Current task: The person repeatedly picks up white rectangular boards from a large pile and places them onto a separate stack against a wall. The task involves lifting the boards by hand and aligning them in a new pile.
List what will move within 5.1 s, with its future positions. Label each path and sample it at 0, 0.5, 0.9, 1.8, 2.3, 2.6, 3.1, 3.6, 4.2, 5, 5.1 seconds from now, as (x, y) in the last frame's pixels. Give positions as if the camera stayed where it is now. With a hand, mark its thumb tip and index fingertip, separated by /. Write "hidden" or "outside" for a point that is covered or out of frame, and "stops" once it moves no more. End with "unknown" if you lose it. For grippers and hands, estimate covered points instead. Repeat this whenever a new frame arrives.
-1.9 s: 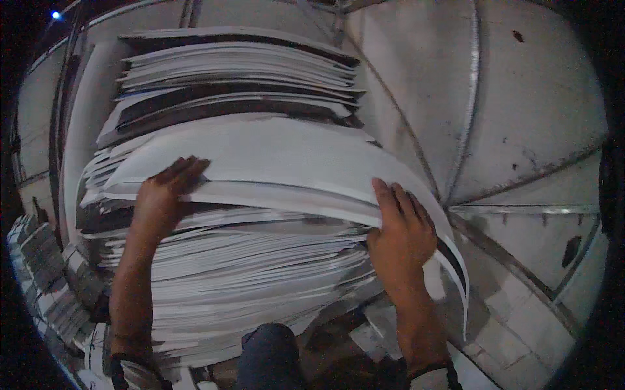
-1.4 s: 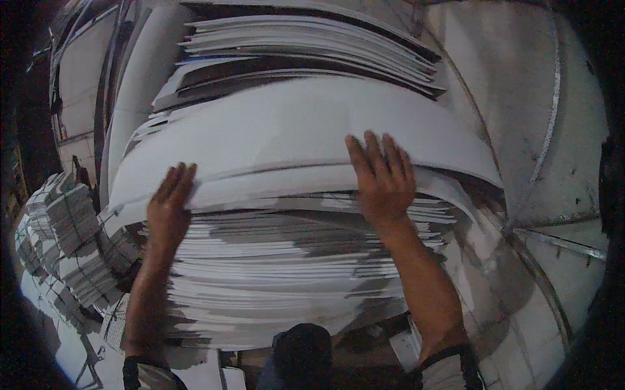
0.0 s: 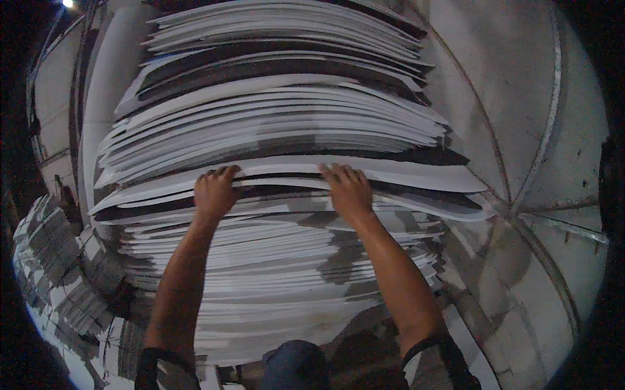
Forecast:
bunch of long white and black boards: (280, 172) (344, 171) (334, 159) (326, 167) (322, 167) (324, 167) (419, 173) stops
left hand: (248, 192)/(236, 171) (228, 196)/(225, 176) (208, 204)/(209, 184) (241, 193)/(226, 176) (238, 192)/(222, 174) (243, 193)/(226, 169) (386, 242)/(381, 208) (449, 326)/(457, 298) (430, 368)/(439, 350) (442, 353)/(453, 345) (444, 354)/(453, 345)
right hand: (335, 188)/(332, 166) (442, 196)/(439, 199) (426, 168)/(433, 166) (408, 174)/(404, 180) (379, 182)/(388, 165) (379, 191)/(391, 174) (422, 237)/(439, 216) (462, 311)/(480, 296) (446, 387)/(459, 375) outside/(476, 386) outside

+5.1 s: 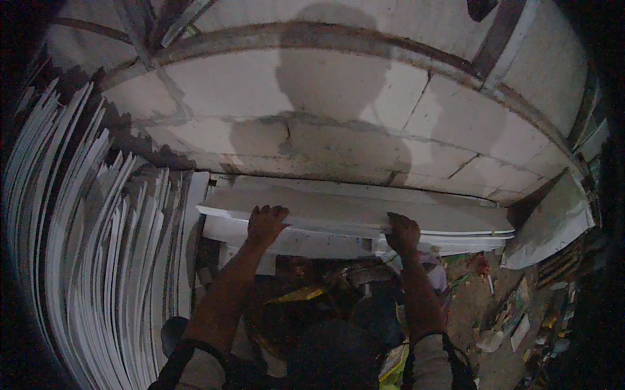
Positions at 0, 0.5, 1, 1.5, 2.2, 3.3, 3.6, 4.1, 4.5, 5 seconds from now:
bunch of long white boards: (347, 216) (341, 222) (328, 214) (282, 183) (82, 218) hidden hidden (49, 316) (45, 313) hidden
left hand: (286, 226)/(284, 211) (276, 226)/(267, 209) (253, 213)/(255, 196) (188, 209)/(181, 187) (58, 287)/(44, 279) unknown
right hand: (385, 230)/(389, 215) (392, 225)/(403, 211) (408, 224)/(405, 211) (397, 209)/(396, 191) (244, 198)/(229, 171) unknown

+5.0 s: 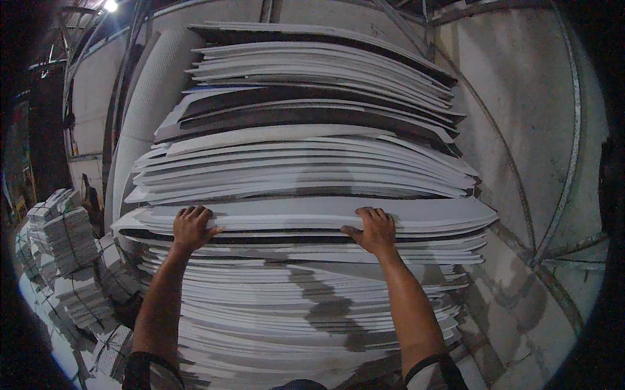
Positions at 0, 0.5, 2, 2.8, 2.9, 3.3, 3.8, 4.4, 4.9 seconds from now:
bunch of long white boards: (295, 214) (298, 212) (434, 223) (434, 223) (434, 223) (434, 223) (434, 223) hidden hidden
left hand: (222, 231)/(209, 215) (238, 225)/(225, 213) (439, 320)/(447, 289) outside/(491, 372) outside/(486, 381) outside outside outside outside
right hand: (342, 231)/(360, 212) (341, 228)/(358, 210) (446, 311)/(467, 283) (488, 386)/(508, 371) outside/(502, 384) outside unknown

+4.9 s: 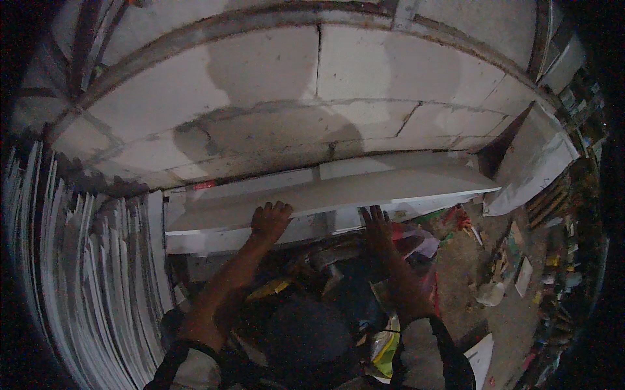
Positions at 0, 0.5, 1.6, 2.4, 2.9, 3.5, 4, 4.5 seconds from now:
bunch of uneven long white boards: (332, 197) (322, 196) (319, 199) (324, 202) (321, 203) (315, 195) (311, 199) (306, 213)
left hand: (289, 220)/(287, 209) (286, 219)/(283, 208) (268, 223)/(275, 207) (270, 233)/(271, 209) (275, 239)/(279, 212) (252, 218)/(255, 199) (249, 214)/(248, 202) (251, 224)/(249, 214)
right hand: (361, 232)/(367, 209) (353, 230)/(351, 204) (288, 242)/(280, 227) (349, 244)/(350, 224) (347, 227)/(345, 207) (364, 200)/(359, 185) (360, 201)/(353, 183) (360, 207)/(353, 193)

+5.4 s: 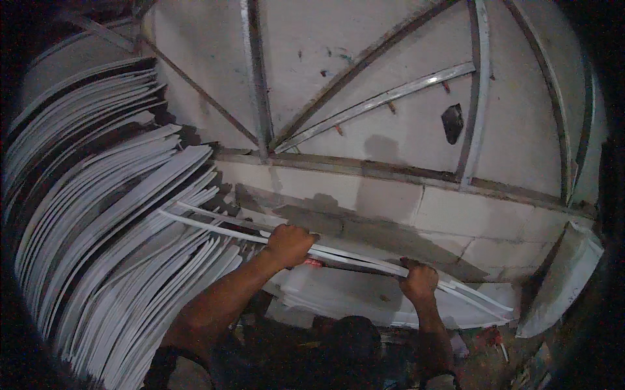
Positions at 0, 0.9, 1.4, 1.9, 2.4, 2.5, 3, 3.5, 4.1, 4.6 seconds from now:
bunch of uneven long white boards: (352, 259) (248, 219) (151, 255) (78, 267) (82, 250) (89, 251) (86, 243) (86, 241) (81, 247) (81, 250)
left hand: (303, 255)/(309, 241) (203, 248)/(210, 226) (108, 304)/(100, 285) (75, 329)/(61, 305) (84, 284)/(76, 266) (89, 281)/(82, 263) (88, 269)/(80, 250) (74, 279)/(64, 269) (72, 300)/(55, 277) (71, 297)/(54, 277)
right hand: (399, 277)/(404, 262) (352, 270)/(350, 241) (251, 293)/(240, 262) (142, 269)/(125, 243) (142, 222)/(124, 209) (151, 228)/(133, 215) (145, 219)/(128, 205) (143, 219)/(130, 203) (127, 218)/(111, 211) (128, 215)/(113, 209)

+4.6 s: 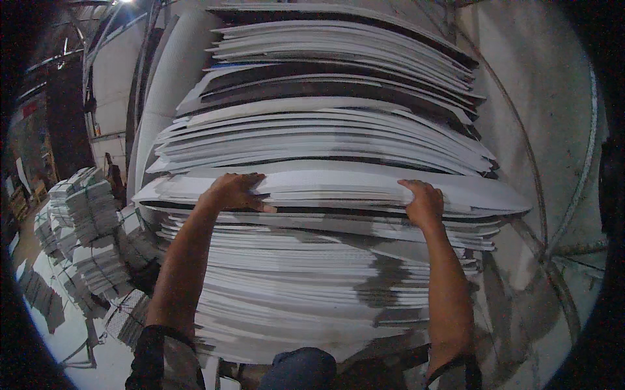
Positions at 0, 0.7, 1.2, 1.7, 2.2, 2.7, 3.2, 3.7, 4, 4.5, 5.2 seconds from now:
bunch of uneven long white boards: (332, 187) (330, 182) (312, 179) (324, 185) (323, 180) (324, 182) (330, 177) (343, 176) (346, 174) (360, 172) (360, 172)
left hand: (269, 213)/(261, 174) (266, 204)/(254, 178) (228, 179)/(224, 172) (232, 185)/(226, 168) (233, 169)/(215, 156) (241, 163)/(230, 166) (262, 184)/(253, 172) (294, 182)/(279, 167) (295, 192)/(278, 172) (357, 211)/(346, 179) (487, 317)/(499, 286)
right hand: (415, 204)/(403, 183) (414, 196)/(405, 178) (414, 198)/(404, 177) (419, 207)/(407, 184) (410, 206)/(406, 182) (409, 201)/(409, 178) (400, 206)/(420, 178) (402, 197)/(421, 179) (403, 213)/(426, 183) (405, 225)/(430, 193) unknown

